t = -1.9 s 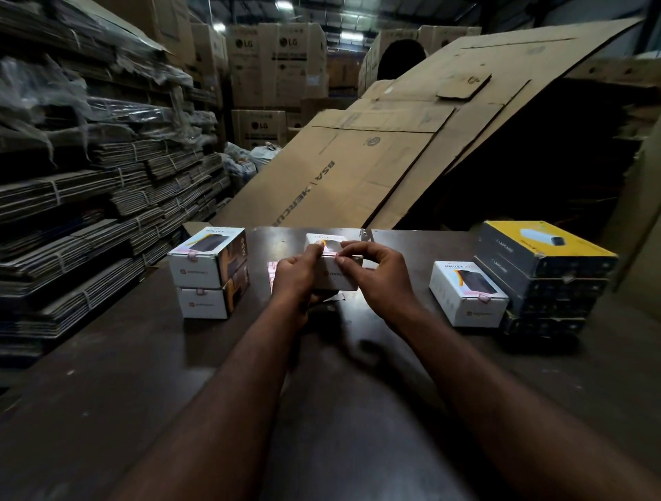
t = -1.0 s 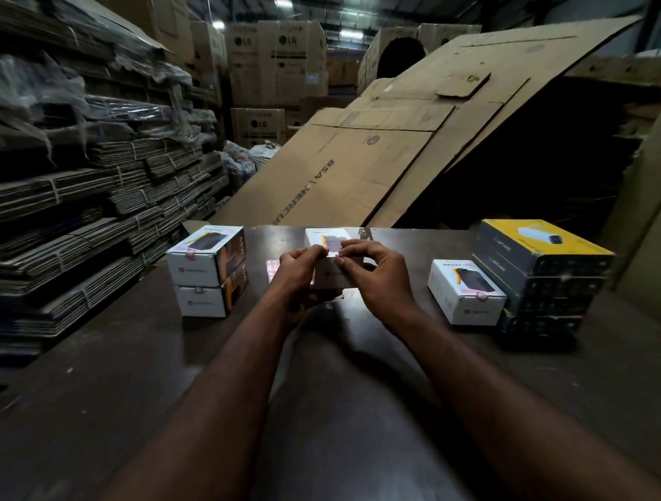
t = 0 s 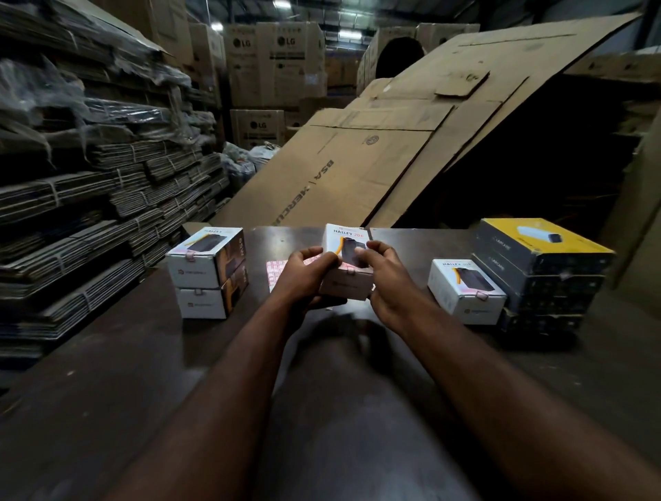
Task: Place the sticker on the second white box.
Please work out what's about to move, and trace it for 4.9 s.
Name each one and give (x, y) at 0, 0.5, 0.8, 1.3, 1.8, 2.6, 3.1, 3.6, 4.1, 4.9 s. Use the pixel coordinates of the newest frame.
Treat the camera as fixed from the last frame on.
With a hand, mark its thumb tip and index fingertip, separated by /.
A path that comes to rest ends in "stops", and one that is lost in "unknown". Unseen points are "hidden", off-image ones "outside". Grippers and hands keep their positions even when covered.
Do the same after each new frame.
white power bank box: (346, 263) (342, 264) (341, 265) (341, 262) (346, 260) (337, 260) (343, 274) (334, 260) (328, 243) (314, 243)
left hand: (342, 260)/(329, 253) (332, 256)/(334, 260) (331, 253)/(331, 260) (339, 251)/(341, 253) (340, 248)/(339, 253) (333, 246)/(318, 245) (335, 253)/(314, 235) (339, 266)/(314, 230) (331, 261)/(310, 220) (323, 255)/(292, 223)
right hand: (352, 253)/(363, 243) (347, 248)/(356, 242) (353, 243)/(354, 244) (340, 271)/(348, 241) (351, 260)/(352, 241) (350, 246)/(349, 249) (335, 273)/(333, 255) (346, 262)/(356, 240) (346, 241)/(338, 258) (350, 245)/(337, 263)

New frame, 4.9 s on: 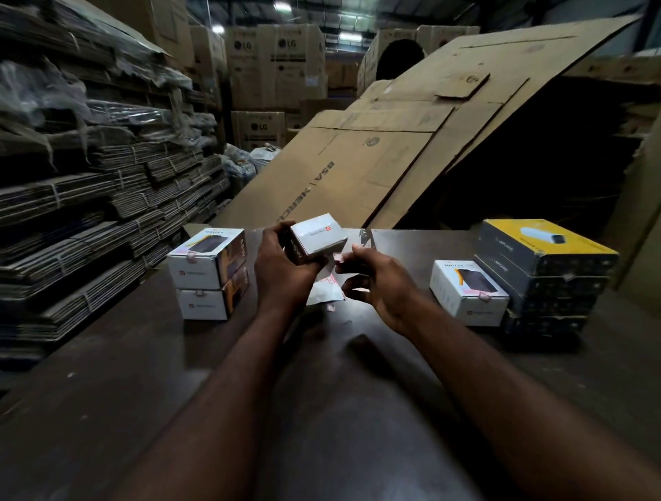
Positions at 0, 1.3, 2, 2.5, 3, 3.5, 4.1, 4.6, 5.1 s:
white power bank box: (315, 244) (315, 246) (314, 248) (312, 249) (308, 248) (304, 247) (306, 261) (305, 268) (336, 312)
small crumpled seal sticker: (339, 257) (342, 284) hidden hidden hidden (359, 308) hidden hidden hidden
left hand: (324, 257)/(293, 224) (323, 260)/(291, 225) (322, 261)/(291, 227) (321, 260)/(288, 228) (318, 257)/(282, 226) (309, 250)/(273, 225) (303, 269)/(280, 233) (296, 284)/(286, 239) (315, 296)/(309, 277)
right hand: (352, 247)/(338, 264) (342, 285)/(343, 292) (333, 305)/(347, 315) (346, 308)/(348, 304) (352, 306)/(362, 299) (359, 284)/(360, 296) (323, 313)/(322, 308) (345, 297)/(341, 292) (356, 285)/(348, 287)

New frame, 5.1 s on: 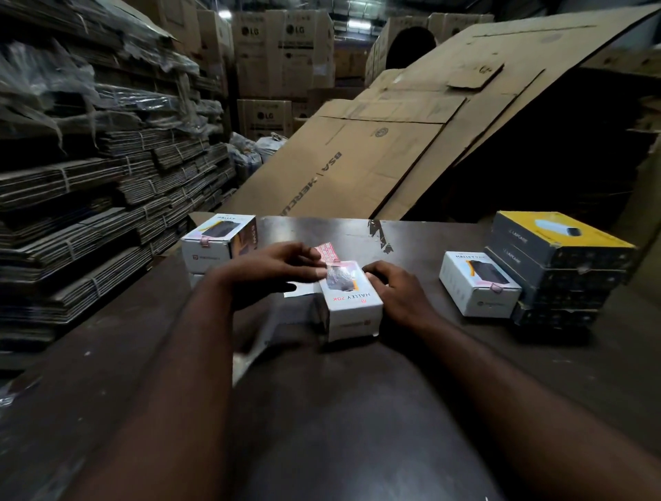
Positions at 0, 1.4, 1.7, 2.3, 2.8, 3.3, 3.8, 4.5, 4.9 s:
white power bank box: (348, 300) (332, 307) stops
sheet of pink stickers: (318, 263) (318, 255) (311, 245) (290, 224) (302, 206) (288, 234) (286, 223) (289, 235) (290, 236)
left hand: (328, 282)/(321, 264) (310, 265)/(302, 255) (306, 236)/(310, 241) (312, 223)/(314, 227) (312, 233)/(315, 229) (316, 229)/(312, 241) (327, 235)/(317, 236) (321, 239)/(314, 242) (317, 241)/(308, 248)
right hand: (367, 274)/(359, 276) (347, 274)/(345, 270) (354, 258)/(346, 255) (327, 244)/(330, 226) (325, 238)/(337, 218) (323, 246)/(329, 239) (326, 246)/(327, 239) (330, 242)/(327, 241) (335, 237)/(332, 242)

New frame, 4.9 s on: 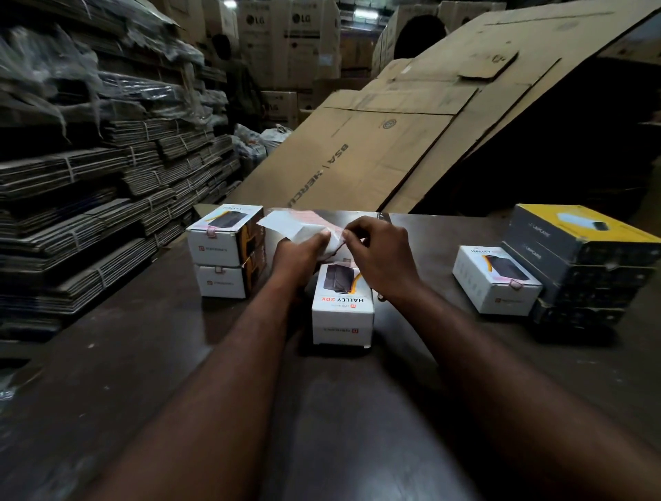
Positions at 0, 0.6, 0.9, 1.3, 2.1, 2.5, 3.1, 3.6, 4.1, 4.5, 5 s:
white power bank box: (343, 303) (343, 303) (343, 303) (343, 303) (348, 302) (386, 257) (402, 277) (386, 269) (382, 268) (383, 268) (390, 273)
sheet of pink stickers: (301, 227) (303, 245) (302, 246) (302, 248) (299, 257) (298, 262) (296, 272) stops
small pink seal sticker: (343, 236) (344, 234) hidden hidden hidden hidden hidden (430, 217) (414, 218) (405, 222) (418, 220)
left hand: (327, 233)/(317, 241) (320, 242)/(314, 260) (336, 249)/(331, 266) (334, 257)/(330, 272) (334, 253)/(329, 271) (362, 247)/(354, 278) (417, 272)/(405, 247) (401, 269)/(383, 231) (388, 257)/(381, 210) (389, 255)/(380, 216) (398, 254)/(380, 228)
right hand: (346, 229)/(343, 234) (349, 233)/(344, 232) (346, 234)/(342, 248) (354, 228)/(339, 256) (347, 333)/(353, 253) (407, 230)/(397, 237) (432, 225)/(428, 233) (439, 219)/(442, 213) (420, 218)/(420, 215) (414, 219)/(402, 222) (422, 218)/(428, 217)

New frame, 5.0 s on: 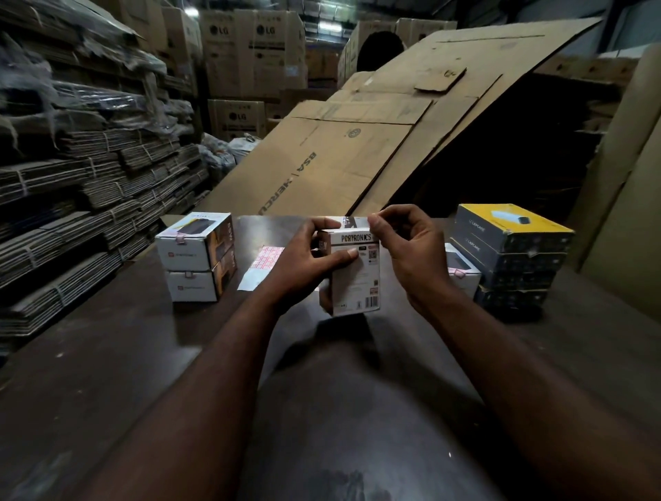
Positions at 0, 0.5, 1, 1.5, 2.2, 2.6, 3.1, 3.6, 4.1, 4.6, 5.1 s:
white power bank box: (351, 269) (348, 267) (352, 271) (354, 272) (353, 270) (360, 275) (357, 274) (351, 269) (347, 268) (347, 262) (344, 253)
small pink seal sticker: (370, 219) (368, 220) (356, 228) (359, 232) (359, 235) (370, 252) (367, 249) (358, 239) (356, 237) (352, 235) hidden
left hand: (354, 250)/(339, 228) (351, 249)/(335, 227) (356, 250)/(344, 228) (357, 252)/(346, 229) (354, 262)/(345, 228) (361, 277)/(357, 238) (357, 274)/(351, 232) (351, 262)/(342, 223) (338, 247)/(341, 220) (349, 238)/(328, 210) (338, 234)/(328, 213)
right hand: (372, 217)/(379, 216) (372, 218)/(369, 216) (366, 221)/(354, 231) (359, 232)/(358, 230) (354, 239)/(360, 219) (364, 236)/(361, 230) (365, 239)/(350, 236) (359, 225)/(345, 234) (351, 244)/(353, 226) (350, 244)/(371, 210) (350, 231)/(358, 218)

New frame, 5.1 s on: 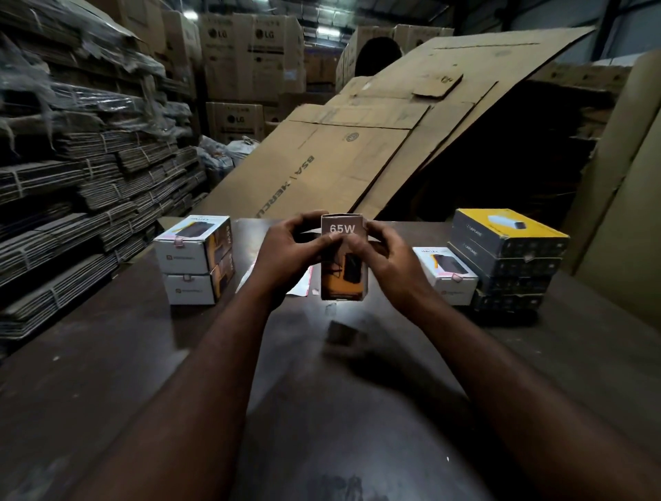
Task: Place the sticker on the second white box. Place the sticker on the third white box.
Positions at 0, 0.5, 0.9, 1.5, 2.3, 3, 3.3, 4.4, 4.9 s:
white power bank box: (343, 257) (328, 259) (301, 267) (260, 262) (249, 264) (247, 272) (236, 272) stops
sheet of pink stickers: (279, 277) (279, 277) (279, 277) (279, 277) (279, 277) (292, 266) (298, 261) (336, 262) (336, 262)
left hand: (336, 237)/(327, 217) (304, 231)/(313, 231) (279, 251)/(285, 249) (251, 241)/(257, 251) (240, 259)/(226, 248) (236, 275)/(237, 250) (269, 273)/(281, 252) (278, 290)/(274, 270) (340, 291)/(340, 269)
right hand: (348, 235)/(357, 223) (343, 248)/(353, 230) (310, 305)/(326, 245) (269, 291)/(279, 255) (253, 294)/(267, 284) (279, 298)/(289, 286) (298, 283)/(304, 285) (290, 274)/(283, 273) (416, 262)/(421, 247)

